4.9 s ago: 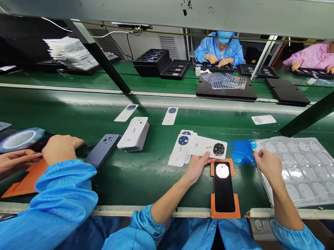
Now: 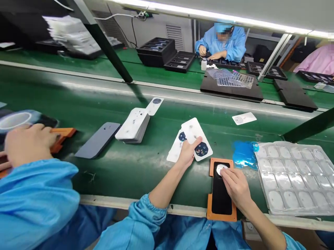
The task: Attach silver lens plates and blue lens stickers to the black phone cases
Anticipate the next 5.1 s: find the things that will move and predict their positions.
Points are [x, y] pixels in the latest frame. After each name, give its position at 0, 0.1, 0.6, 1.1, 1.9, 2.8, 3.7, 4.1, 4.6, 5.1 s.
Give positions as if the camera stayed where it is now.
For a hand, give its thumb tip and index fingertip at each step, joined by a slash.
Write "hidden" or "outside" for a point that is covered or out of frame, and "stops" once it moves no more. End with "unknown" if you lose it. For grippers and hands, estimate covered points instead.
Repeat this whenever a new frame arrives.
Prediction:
white phone back cover: [197, 139] [195, 138] [202, 140] [215, 153] [204, 140] [226, 187] [224, 189] [254, 177] [251, 171] [250, 171]
round silver lens plate: [222, 170] [220, 172] [219, 171] [219, 171] [219, 171] hidden hidden [234, 171] [238, 171] [238, 171]
left hand: [203, 138]/[202, 138] [201, 136]/[201, 138] [209, 143]/[210, 147] [218, 157]/[225, 151] [205, 140]/[210, 142] [219, 183]/[223, 178] [213, 189]/[217, 179] [220, 173]/[222, 157] [236, 169]/[233, 162] [235, 171]/[234, 162]
right hand: [225, 177]/[218, 172] [222, 180]/[215, 175] [224, 174]/[219, 171] [226, 156]/[225, 156] [252, 159]/[254, 163] [237, 186]/[229, 178] [234, 194]/[224, 177] [249, 183]/[245, 179] [252, 177]/[253, 174] [251, 176]/[251, 174]

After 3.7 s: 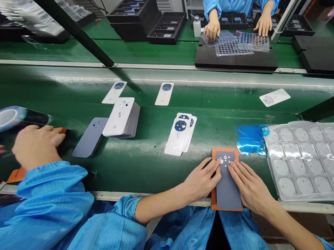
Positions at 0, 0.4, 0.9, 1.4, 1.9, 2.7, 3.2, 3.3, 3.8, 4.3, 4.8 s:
white phone back cover: [228, 181] [263, 167] [259, 159] [258, 158] [276, 181] [272, 96] stops
white phone back cover: [164, 94] [164, 94] [164, 94] [164, 94] [164, 94] [178, 93] [185, 105] [187, 108] [196, 123] [207, 143] [189, 139]
round silver lens plate: hidden [240, 162] [245, 159] [244, 158] [250, 140] [263, 99] stops
round silver lens plate: hidden hidden hidden hidden hidden hidden outside outside [299, 152] [230, 160] [223, 162]
left hand: [217, 180]/[220, 169] [223, 165]/[225, 147] [242, 158]/[238, 149] [240, 160]/[240, 149] [252, 176]/[251, 176] [194, 100]/[185, 93] unknown
right hand: [239, 184]/[228, 167] [257, 175]/[252, 170] [261, 166]/[261, 162] [259, 165]/[259, 162] [274, 180]/[272, 178] [237, 138]/[239, 134] outside outside unknown

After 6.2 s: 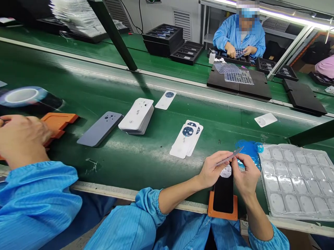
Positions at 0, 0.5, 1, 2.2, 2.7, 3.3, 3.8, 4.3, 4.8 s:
white phone back cover: [229, 157] [221, 146] [225, 170] [227, 188] [227, 185] [227, 186] [228, 187] [227, 187] [254, 174]
round silver lens plate: [225, 171] [225, 171] hidden hidden hidden hidden hidden hidden [243, 172]
left hand: [228, 163]/[235, 155] [219, 147]/[224, 147] [221, 167]/[228, 162] [215, 183]/[222, 173] [216, 185]/[221, 175] [217, 185]/[221, 176] [217, 187]/[222, 176] [216, 196]/[224, 178] [239, 170]/[237, 161]
right hand: [236, 158]/[233, 157] [241, 154]/[241, 155] [259, 166]/[258, 165] [238, 187]/[227, 171] [237, 194]/[228, 175] [237, 195]/[228, 175] [238, 197]/[228, 177] [237, 193]/[228, 177] [254, 179]/[252, 175]

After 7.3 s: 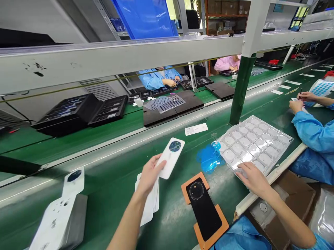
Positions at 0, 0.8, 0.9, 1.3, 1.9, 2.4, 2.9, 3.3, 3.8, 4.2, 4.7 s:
white phone back cover: [170, 158] [175, 171] [177, 171] [177, 170] [177, 170] [177, 173] stops
clear plastic tray with white liner: [254, 147] [254, 147] [254, 147] [253, 148] [249, 146] [250, 147] [251, 146] [250, 146] [250, 146] [253, 144] [262, 140]
left hand: [167, 160]/[164, 155] [173, 178]/[174, 171] [174, 178]/[174, 171] [174, 178]/[173, 171] [174, 178]/[174, 171] [217, 182]/[220, 177] [241, 173]/[238, 171] [238, 171]/[237, 171] [240, 164]/[238, 166] [249, 155]/[243, 152] [246, 141]/[242, 144]
right hand: [238, 172]/[235, 169] [210, 164]/[207, 153] [214, 158]/[210, 150] [223, 158]/[220, 152] [240, 156]/[237, 149] [253, 190]/[251, 185] [254, 187]/[253, 184] [254, 187]/[254, 185] [254, 183]/[253, 173] [259, 191]/[255, 196] [286, 140]/[267, 137]

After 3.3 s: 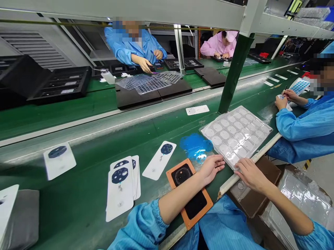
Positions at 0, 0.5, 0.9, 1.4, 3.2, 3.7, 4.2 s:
clear plastic tray with white liner: [236, 135] [237, 134] [241, 131] [250, 128] [316, 220] [331, 232] outside
left hand: [224, 157]/[222, 157] [226, 151]/[224, 152] [235, 143]/[229, 140] [234, 130]/[230, 133] unknown
right hand: [236, 171]/[236, 169] [236, 167]/[237, 159] [241, 174]/[237, 178] [268, 129]/[252, 127] outside unknown

